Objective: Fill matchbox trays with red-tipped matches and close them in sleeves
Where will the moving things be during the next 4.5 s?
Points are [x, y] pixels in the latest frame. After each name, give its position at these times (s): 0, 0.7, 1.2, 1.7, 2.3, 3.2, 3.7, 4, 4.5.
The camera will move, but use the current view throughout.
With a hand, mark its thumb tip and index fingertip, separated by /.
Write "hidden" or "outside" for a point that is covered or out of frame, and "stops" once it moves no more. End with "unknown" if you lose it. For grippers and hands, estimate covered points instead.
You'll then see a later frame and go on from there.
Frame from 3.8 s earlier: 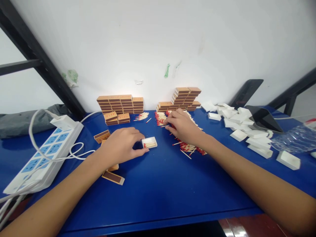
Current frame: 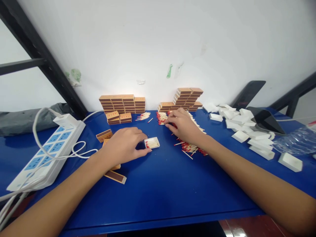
right hand: [166, 124]/[165, 126] [165, 126]/[166, 129] [154, 138]/[154, 142] [167, 124]/[166, 127] [163, 133]/[164, 131] [153, 139]/[153, 143] [153, 139]/[154, 142] [168, 123]/[167, 126] [167, 127]/[169, 130]

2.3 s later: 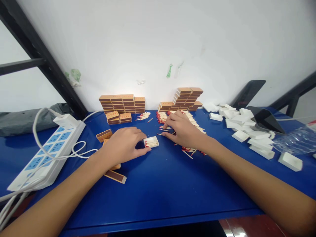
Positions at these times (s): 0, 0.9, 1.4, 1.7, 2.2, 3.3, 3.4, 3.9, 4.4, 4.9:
right hand: [163, 132]/[164, 131] [152, 139]/[153, 142] [153, 139]/[154, 142] [168, 123]/[167, 126] [167, 127]/[169, 130] [159, 132]/[158, 135] [163, 128]/[163, 129] [164, 127]/[166, 129] [162, 126]/[161, 129] [169, 124]/[168, 124]

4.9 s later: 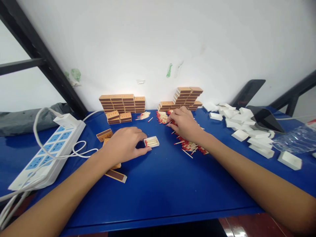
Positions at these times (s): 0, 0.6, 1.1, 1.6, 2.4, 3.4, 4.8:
right hand: [169, 123]/[168, 124] [166, 126]/[166, 128] [166, 127]/[167, 128] [154, 138]/[154, 141] [166, 125]/[167, 126] [169, 123]/[168, 124] [163, 130]/[165, 132]

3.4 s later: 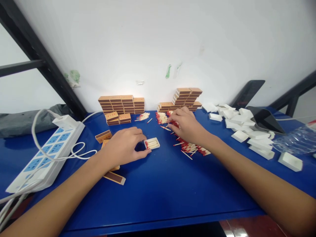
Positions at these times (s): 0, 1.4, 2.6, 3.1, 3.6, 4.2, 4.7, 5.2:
red-tipped match: hidden hidden [160, 134] [158, 136] [154, 139] [154, 140] [153, 140] hidden
right hand: [169, 124]/[168, 125] [162, 131]/[165, 133] [162, 132]/[164, 134] [160, 133]/[162, 135] [156, 137]/[158, 139] [156, 137]/[157, 139] [156, 137]/[157, 138] [163, 128]/[160, 128]

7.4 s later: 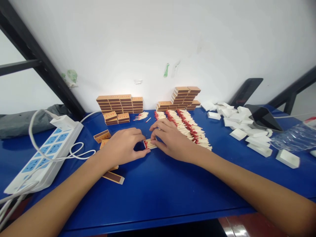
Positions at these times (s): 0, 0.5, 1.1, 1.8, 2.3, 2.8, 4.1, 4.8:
right hand: [153, 139]/[153, 142] [163, 129]/[162, 130] [164, 127]/[164, 129] [159, 136]/[160, 138] [155, 141]/[156, 143] [162, 128]/[161, 127] [155, 141]/[156, 145] [152, 145]/[147, 148]

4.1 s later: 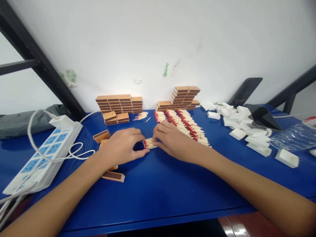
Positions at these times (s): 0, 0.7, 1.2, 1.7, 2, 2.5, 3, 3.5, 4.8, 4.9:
orange matchbox sleeve: [113, 168] [113, 168] [113, 168] [113, 168] [113, 168] [113, 168] [113, 168] [111, 163] [129, 166] [129, 166]
left hand: [147, 149]/[143, 144] [146, 149]/[142, 146] [146, 149]/[142, 146] [146, 150]/[142, 145] [146, 150]/[142, 146] [147, 150]/[143, 145] [147, 150]/[143, 145] [114, 184]/[120, 165] [149, 149]/[148, 143] [148, 149]/[148, 143]
right hand: [154, 141]/[155, 145] [151, 145]/[146, 147] [155, 145]/[147, 151] [157, 144]/[149, 149] [157, 145]/[148, 152] [157, 142]/[150, 145] [155, 142]/[149, 144] [152, 152]/[148, 139] [157, 148]/[157, 150] [159, 146]/[158, 149]

